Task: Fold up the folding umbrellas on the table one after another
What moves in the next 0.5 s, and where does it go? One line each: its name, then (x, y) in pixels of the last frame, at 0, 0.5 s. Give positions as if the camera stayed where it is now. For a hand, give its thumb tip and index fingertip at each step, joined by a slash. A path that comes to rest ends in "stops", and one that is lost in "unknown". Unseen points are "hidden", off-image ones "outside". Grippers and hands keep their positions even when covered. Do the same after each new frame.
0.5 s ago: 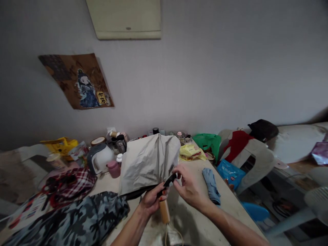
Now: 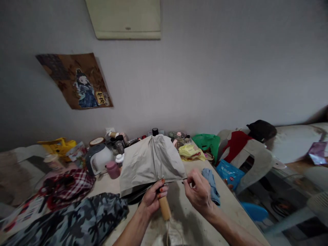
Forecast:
left hand: (165, 181)/(161, 184) (156, 177)/(154, 178)
right hand: (189, 178)/(189, 186) (183, 178)/(184, 170)

